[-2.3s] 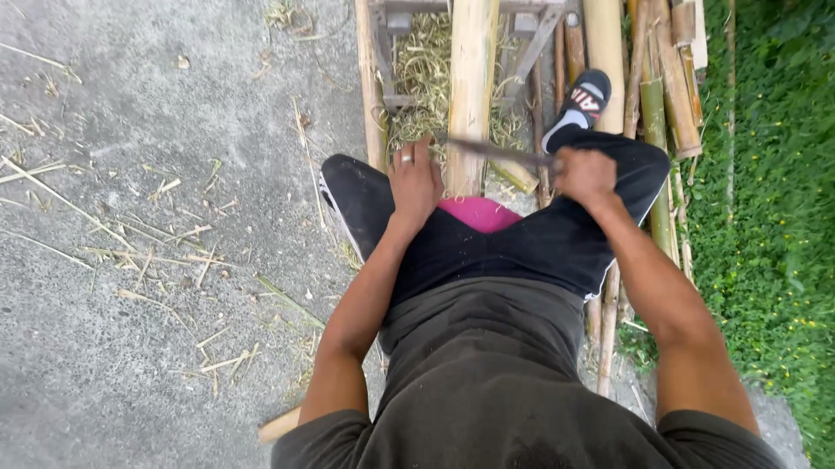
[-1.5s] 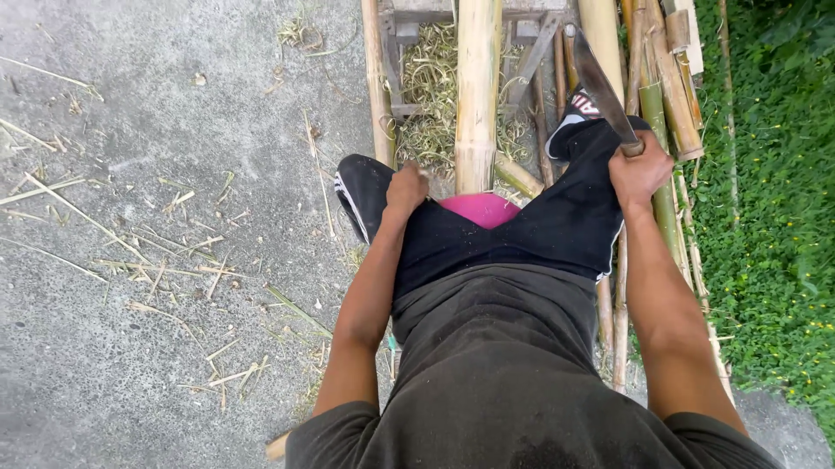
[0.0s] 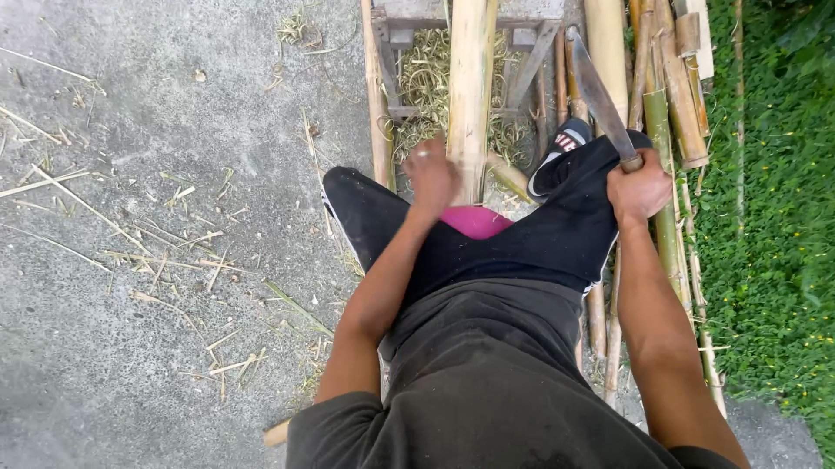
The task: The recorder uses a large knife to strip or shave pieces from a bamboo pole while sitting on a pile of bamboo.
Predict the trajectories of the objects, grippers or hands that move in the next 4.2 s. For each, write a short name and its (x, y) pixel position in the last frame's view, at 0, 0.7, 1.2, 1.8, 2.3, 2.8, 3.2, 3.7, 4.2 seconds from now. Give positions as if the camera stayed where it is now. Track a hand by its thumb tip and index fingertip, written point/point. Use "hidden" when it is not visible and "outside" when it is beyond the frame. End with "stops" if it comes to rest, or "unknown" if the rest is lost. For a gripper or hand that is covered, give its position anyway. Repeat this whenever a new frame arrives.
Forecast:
large machete knife: (603, 104) (583, 101) (574, 105) (509, 138) (492, 73) (490, 57) (490, 98) (490, 162) (492, 171)
thick pale shaved bamboo pole: (470, 99) (469, 80) (471, 90) (468, 97) stops
left hand: (451, 169)/(445, 136) (481, 175)/(454, 151) (486, 174)/(451, 149) (451, 136)/(414, 118) (456, 63)/(449, 70) (459, 49)/(429, 53) (461, 91)/(429, 93) (461, 161)/(430, 162) (463, 174)/(433, 175)
right hand: (625, 165)/(634, 157) (610, 148)/(618, 140) (609, 145)/(615, 136) (562, 158)/(564, 148) (533, 91)/(539, 81) (529, 77)/(536, 64) (527, 113)/(535, 103) (526, 175)/(533, 163) (527, 175)/(535, 169)

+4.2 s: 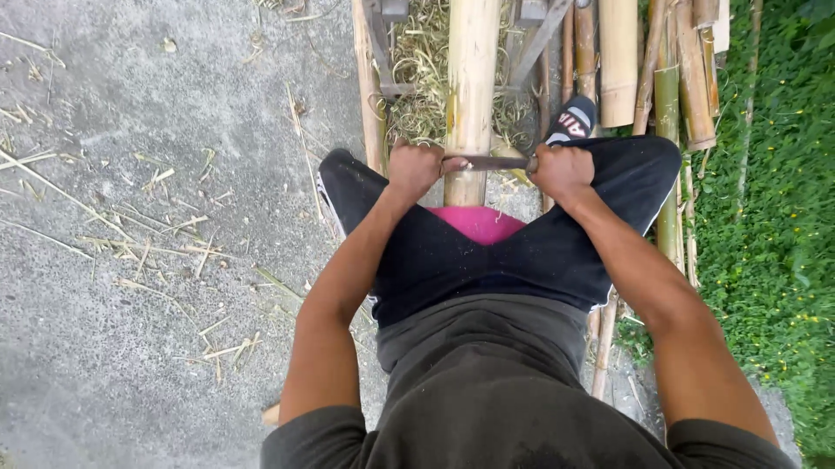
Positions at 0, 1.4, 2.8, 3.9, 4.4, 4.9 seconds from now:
large machete knife: (496, 163) (492, 167) (496, 165) (499, 149) (503, 60) (502, 137)
left hand: (465, 168)/(431, 167) (462, 168)/(428, 174) (468, 165)/(437, 169) (471, 149)/(437, 152) (486, 59)/(445, 61) (484, 134)/(448, 136)
right hand: (534, 165)/(543, 158) (530, 163)/(538, 155) (533, 160)/(539, 155) (533, 148)/(539, 146) (542, 80)/(547, 68) (537, 144)/(540, 138)

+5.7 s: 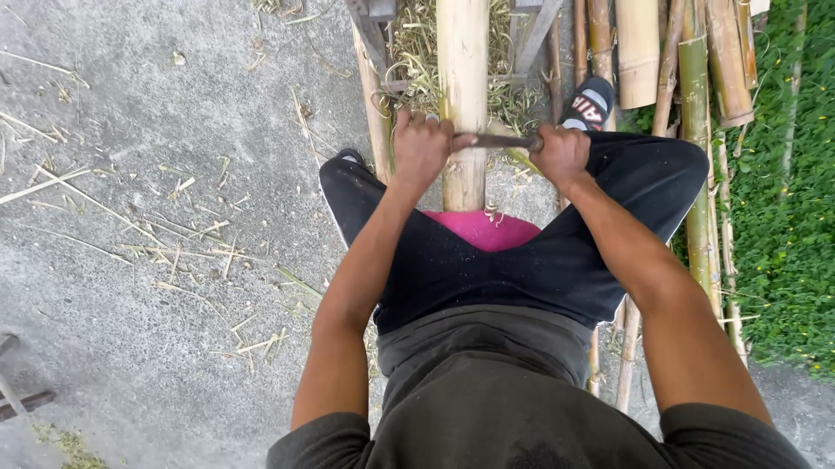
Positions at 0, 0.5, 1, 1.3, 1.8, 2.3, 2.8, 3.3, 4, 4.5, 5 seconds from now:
large machete knife: (497, 141) (495, 114) (489, 129) (495, 126) (492, 175) (493, 156) (487, 202) (495, 158) (491, 164) (494, 140) (493, 172)
left hand: (475, 140)/(441, 138) (471, 115)/(431, 117) (468, 134)/(431, 132) (470, 139)/(433, 140) (468, 162)/(435, 162) (460, 157)/(426, 159) (456, 202)/(430, 206) (466, 162)/(435, 161) (465, 168)/(434, 171) (462, 147)/(433, 142) (450, 189)/(435, 173)
right hand: (535, 141)/(541, 137) (538, 118)/(544, 115) (530, 130)/(533, 127) (531, 141)/(535, 134) (528, 156)/(533, 146) (535, 150)/(542, 146) (532, 201)/(529, 186) (540, 161)/(535, 146) (535, 167)/(534, 158) (542, 139)/(539, 127) (555, 177)/(552, 162)

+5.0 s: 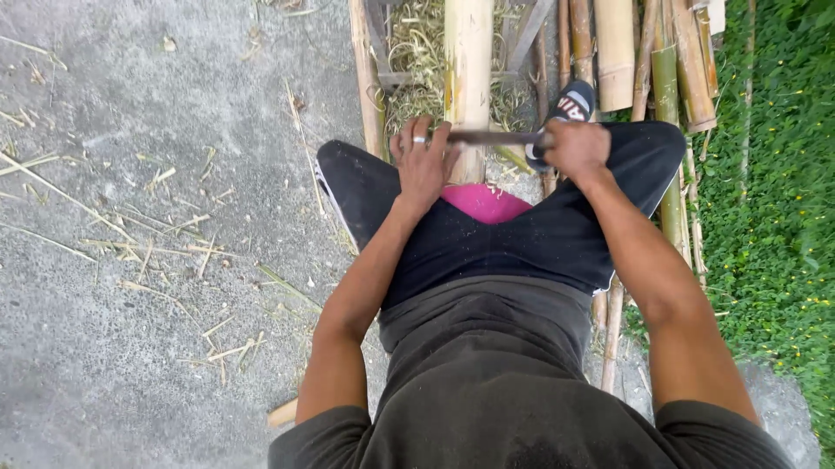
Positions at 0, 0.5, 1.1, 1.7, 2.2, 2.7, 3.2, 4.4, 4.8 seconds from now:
large machete knife: (500, 138) (561, 105) (638, 58) (645, 54) (695, 43) (686, 1) (649, 23) (492, 125) (501, 30)
thick pale shaved bamboo pole: (467, 79) (467, 79) (467, 79) (467, 79) (466, 67) (464, 43) (467, 57) (473, 39) (473, 39)
left hand: (463, 146)/(448, 131) (461, 179)/(461, 177) (446, 170)/(442, 173) (500, 190)/(500, 174) (484, 134)/(451, 103) (482, 120)/(458, 96) (485, 112)/(435, 72) (464, 81)/(438, 107) outside/(446, 17)
right hand: (556, 148)/(553, 135) (626, 127)/(627, 121) (646, 101)/(654, 92) (645, 98)/(655, 88) (658, 92)/(667, 88) (655, 68)/(666, 73) (648, 74)/(662, 65) (520, 148)/(524, 128) (533, 62)/(533, 47)

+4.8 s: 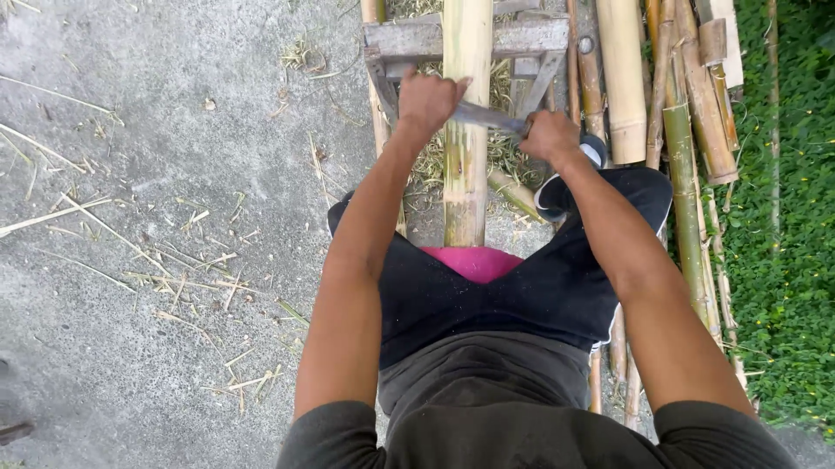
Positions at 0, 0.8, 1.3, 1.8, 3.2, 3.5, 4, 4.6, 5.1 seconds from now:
large machete knife: (493, 119) (489, 132) (485, 189) (489, 186) (485, 175) (488, 169) (485, 224) (498, 100) (495, 169)
left hand: (467, 82)/(440, 109) (454, 99)/(432, 127) (447, 165)/(431, 190) (449, 167)/(433, 192) (445, 147)/(433, 169) (446, 148)/(433, 174) (448, 204)/(432, 229) (461, 60)/(446, 85) (459, 141)/(446, 164)
right hand: (525, 145)/(525, 130) (522, 143)/(531, 134) (520, 197)/(527, 184) (522, 196)/(530, 183) (522, 177)/(528, 174) (521, 174)/(527, 170) (521, 224)/(523, 214) (533, 111)/(539, 102) (529, 173)/(533, 170)

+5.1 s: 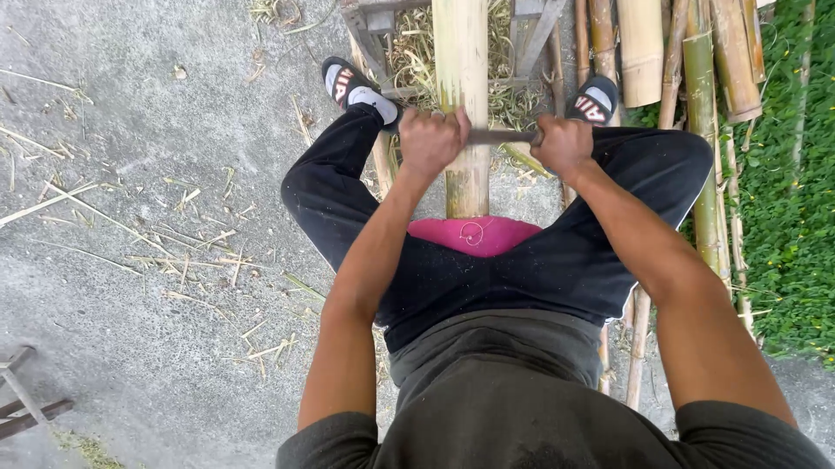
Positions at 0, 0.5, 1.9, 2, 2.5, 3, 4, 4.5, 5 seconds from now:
large machete knife: (502, 135) (501, 129) (501, 138) (504, 97) (502, 125) (505, 83) (500, 81) (498, 198) (480, 52)
left hand: (461, 109)/(447, 137) (460, 105)/(446, 134) (459, 120)/(445, 147) (463, 68)/(448, 100) (469, 96)/(450, 127) (472, 50)/(451, 83) (468, 49)/(444, 81) (458, 177)/(446, 202) (429, 14)/(416, 44)
right hand: (539, 135)/(543, 131) (538, 135)/(542, 125) (535, 135)/(540, 128) (538, 100)/(543, 89) (533, 130)/(539, 121) (535, 99)/(539, 81) (534, 94)/(540, 83) (536, 193)/(535, 178) (534, 63)/(541, 46)

